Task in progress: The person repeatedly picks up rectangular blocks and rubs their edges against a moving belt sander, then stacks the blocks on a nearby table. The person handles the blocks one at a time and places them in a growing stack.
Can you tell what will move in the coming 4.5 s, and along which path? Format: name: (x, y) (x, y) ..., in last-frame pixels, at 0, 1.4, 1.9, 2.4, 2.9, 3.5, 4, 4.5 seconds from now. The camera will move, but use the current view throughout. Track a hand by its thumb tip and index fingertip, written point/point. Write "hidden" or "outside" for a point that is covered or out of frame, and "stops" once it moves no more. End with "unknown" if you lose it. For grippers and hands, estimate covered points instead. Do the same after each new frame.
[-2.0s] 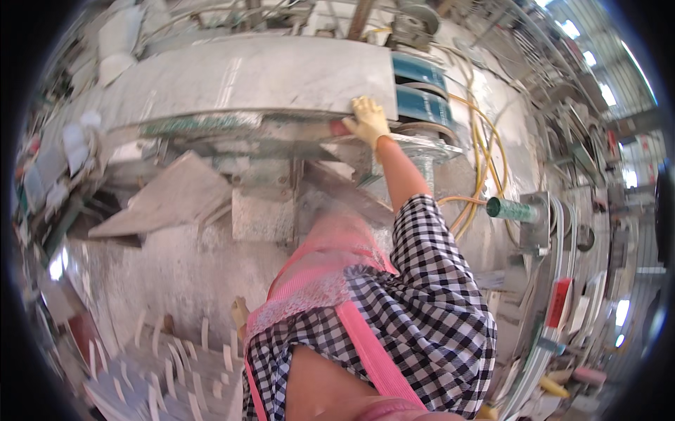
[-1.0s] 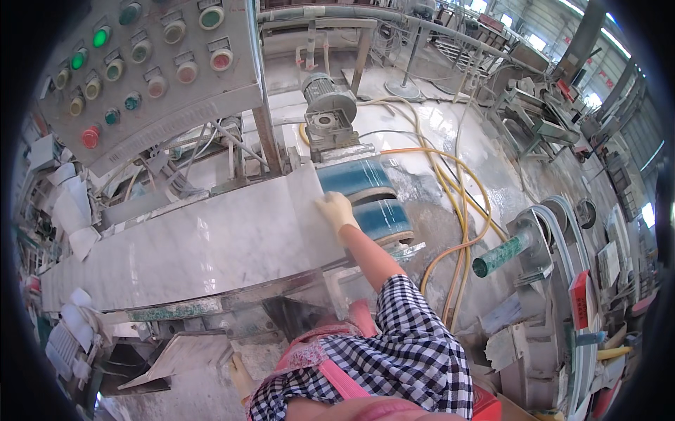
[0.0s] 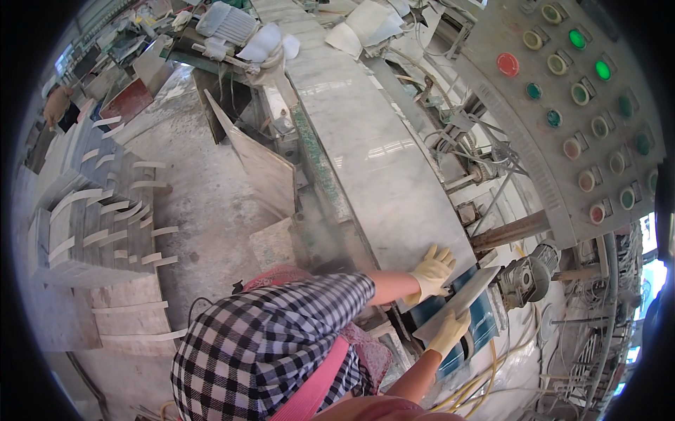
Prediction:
bunch of white marble tiles: (459, 303) (451, 282) (452, 282) (445, 259) (445, 248) stops
left hand: (443, 292)/(452, 260) (465, 268)/(461, 266) (432, 268)/(445, 228) (437, 229)/(435, 222) (417, 228)/(426, 197) (418, 204)/(421, 198) (437, 227)/(438, 231) (401, 203)/(407, 174)
right hand: (450, 311)/(462, 304) (446, 288)/(461, 282) (441, 291)/(458, 287) (436, 269)/(452, 267) (435, 264)/(442, 264) (430, 258)/(445, 261) (434, 256)/(450, 264) (437, 262)/(450, 267)

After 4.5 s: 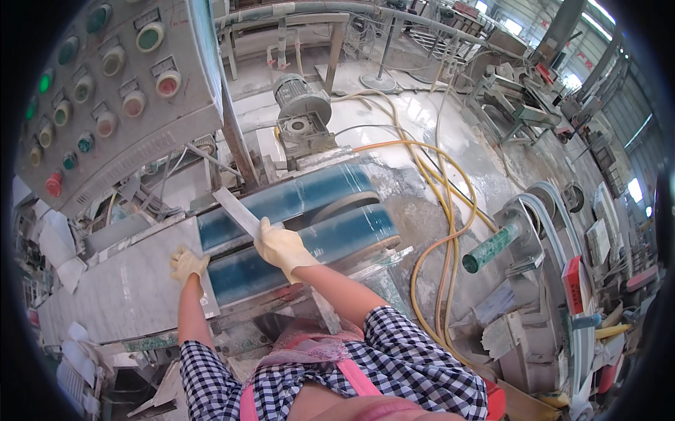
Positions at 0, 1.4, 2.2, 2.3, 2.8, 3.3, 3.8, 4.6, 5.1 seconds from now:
bunch of white marble tiles: (249, 224) (254, 221) (260, 220) (261, 218) (261, 218) (260, 219) (248, 260) (261, 255) (258, 252)
white marble tile: hidden (170, 275) (175, 272) (174, 269) (249, 247) hidden hidden hidden hidden
left hand: (207, 259)/(182, 248) (185, 268)/(170, 262) (188, 268)/(173, 257) (183, 261)/(173, 257) (232, 240)/(234, 235) (241, 198)/(253, 179) (240, 282)/(226, 260) (199, 266)/(212, 255) (225, 283)/(212, 260)
right hand: (260, 239)/(269, 222) (261, 241)/(276, 223) (267, 240)/(282, 222) (267, 240)/(281, 223) (261, 239)/(281, 219) (276, 240)/(280, 220) (284, 269)/(263, 244) (302, 259)/(315, 218) (303, 260)/(311, 218)

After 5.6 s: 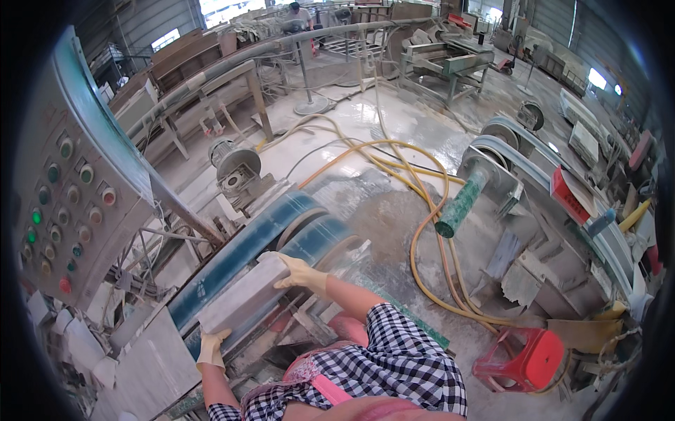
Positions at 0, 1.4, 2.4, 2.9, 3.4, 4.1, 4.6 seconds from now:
bunch of white marble tiles: (244, 297) (255, 295) (252, 293) (234, 295) (247, 293) (247, 380) outside
left hand: (229, 331)/(213, 317) (237, 328)/(218, 317) (315, 348)/(313, 335) (223, 326)/(218, 315) (226, 322)/(211, 314) (262, 417)/(254, 415) outside
right hand: (275, 288)/(269, 253) (284, 283)/(280, 251) (280, 288)/(277, 257) (273, 286)/(263, 249) (275, 282)/(265, 257) (238, 338)/(242, 333) outside

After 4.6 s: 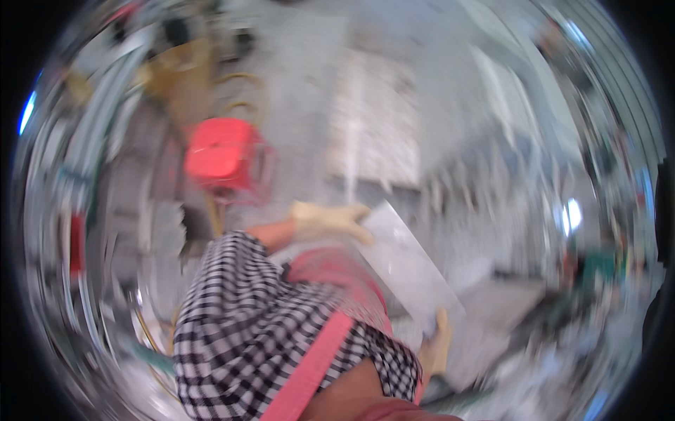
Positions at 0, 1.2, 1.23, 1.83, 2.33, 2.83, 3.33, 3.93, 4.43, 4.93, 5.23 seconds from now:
bunch of white marble tiles: (409, 268) (501, 126) (503, 123) (533, 73) (526, 61) (525, 59) (517, 60) (514, 60) (519, 62) (513, 66) (514, 64)
left hand: (368, 247)/(375, 226) (447, 151)/(432, 127) (449, 146)/(435, 123) (498, 71)/(497, 54) (496, 57)/(494, 44) (485, 54)/(480, 29) (482, 48)/(482, 18) (482, 49)/(486, 30) (494, 52)/(495, 29) (499, 53)/(485, 37) (498, 51)/(484, 37)
right hand: (436, 317)/(441, 306) (537, 136)/(531, 124) (539, 134)/(534, 122) (549, 103)/(552, 91) (537, 85)/(539, 75) (535, 82)/(549, 68) (527, 81)/(532, 62) (526, 56)/(524, 52) (529, 57)/(526, 55) (532, 87)/(533, 85) (532, 88)/(534, 86)

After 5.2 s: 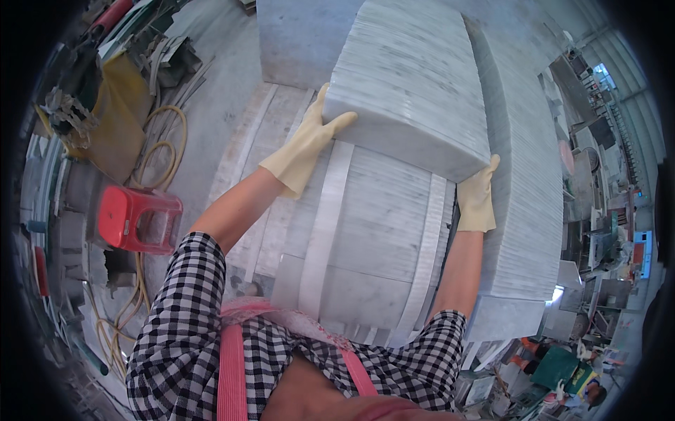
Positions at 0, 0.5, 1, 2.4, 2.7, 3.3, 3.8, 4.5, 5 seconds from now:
left hand: (357, 117)/(344, 85) (340, 104)/(329, 86) (340, 103)/(333, 92) (255, 180)/(256, 175) (179, 263)/(182, 266) (209, 235)/(208, 239) (282, 293)/(281, 290) (309, 303)/(308, 297) (314, 351)/(316, 346)
right hand: (476, 162)/(487, 154) (503, 148)/(476, 120) (497, 138)/(473, 131) (451, 257)/(458, 237) (305, 274)/(316, 248) (310, 358)/(315, 340) (226, 400)/(224, 397) (186, 378)/(191, 386) (161, 356)/(160, 349)

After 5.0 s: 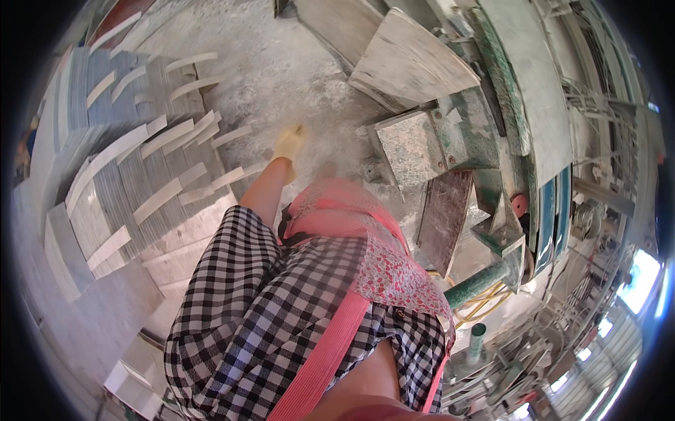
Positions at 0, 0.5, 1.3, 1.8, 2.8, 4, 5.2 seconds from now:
white marble tile: hidden hidden hidden hidden (532, 172) (553, 191) (558, 197)
left hand: (301, 127)/(300, 124) (262, 201)/(261, 203) (285, 161)/(284, 158) (288, 156)/(289, 160) (331, 164)/(327, 169) (500, 101)/(493, 96) (546, 172)/(559, 154)
right hand: (422, 285)/(418, 285) (449, 281)/(444, 281) (467, 263)/(460, 259) (486, 247)/(474, 244) (544, 169)/(544, 171) (550, 199)/(558, 190) (554, 203)/(558, 200)

